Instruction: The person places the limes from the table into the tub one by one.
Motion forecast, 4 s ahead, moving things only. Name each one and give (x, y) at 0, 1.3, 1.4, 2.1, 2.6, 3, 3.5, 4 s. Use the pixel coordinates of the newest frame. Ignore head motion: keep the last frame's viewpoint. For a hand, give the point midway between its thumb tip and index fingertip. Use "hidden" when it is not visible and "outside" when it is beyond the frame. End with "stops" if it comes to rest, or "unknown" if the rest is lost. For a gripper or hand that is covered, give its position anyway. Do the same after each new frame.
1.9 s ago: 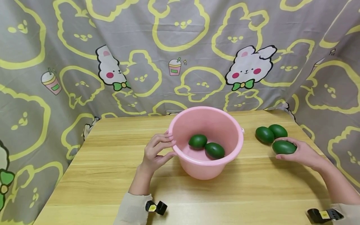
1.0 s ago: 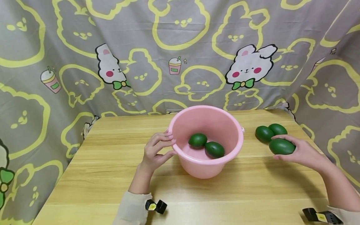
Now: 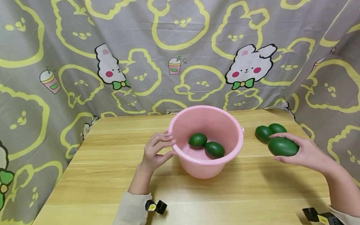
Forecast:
green lime: (283, 147) (270, 143) (268, 143) (258, 138) (255, 137) (249, 139) (241, 140) (236, 134)
right hand: (275, 148) (261, 146) (260, 145) (250, 143) (248, 142) (241, 143) (234, 144) (229, 134)

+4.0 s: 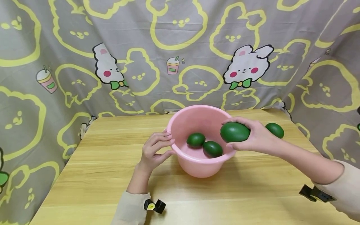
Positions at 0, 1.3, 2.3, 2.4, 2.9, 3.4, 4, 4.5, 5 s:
green lime: (235, 133) (219, 128) (203, 155) stops
right hand: (227, 133) (211, 131) (207, 133) (208, 132) (211, 126) (218, 123) (224, 121) (230, 120) (238, 117)

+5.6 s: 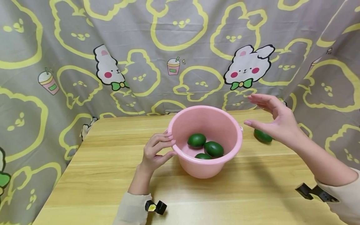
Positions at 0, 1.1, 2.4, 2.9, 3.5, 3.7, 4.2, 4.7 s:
right hand: (251, 110) (268, 102) (274, 97) (274, 97) (274, 98) (274, 98) (272, 98) (272, 100)

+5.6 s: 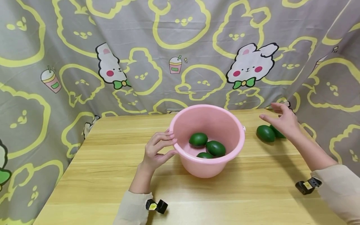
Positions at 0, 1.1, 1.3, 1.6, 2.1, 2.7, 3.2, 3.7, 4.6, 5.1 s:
green lime: (265, 134) (265, 134) (265, 134) (265, 133) (263, 133) (261, 134) (261, 135) (262, 135) (263, 135) (258, 135)
right hand: (269, 109) (266, 122) (265, 124) (265, 125) (262, 129) (259, 132) (260, 137) (262, 136) (262, 135) (255, 137)

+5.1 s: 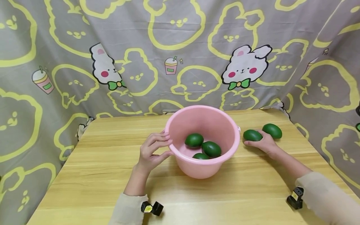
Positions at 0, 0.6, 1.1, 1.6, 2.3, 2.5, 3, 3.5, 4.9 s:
green lime: (253, 136) (253, 134) (253, 131) (261, 125) (264, 124) (264, 123) (264, 118) (256, 118) (222, 113)
right hand: (250, 137) (251, 136) (251, 131) (258, 127) (259, 126) (260, 125) (258, 121) (250, 120) (215, 117)

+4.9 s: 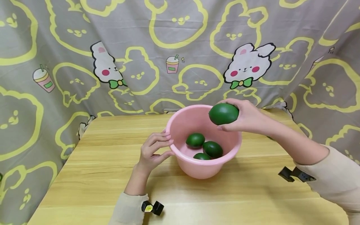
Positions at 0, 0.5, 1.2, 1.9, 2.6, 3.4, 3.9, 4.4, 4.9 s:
green lime: (224, 114) (210, 117) (189, 151) stops
right hand: (217, 118) (206, 122) (201, 117) (211, 115) (223, 117) (238, 114) (247, 115) (255, 113) (264, 108)

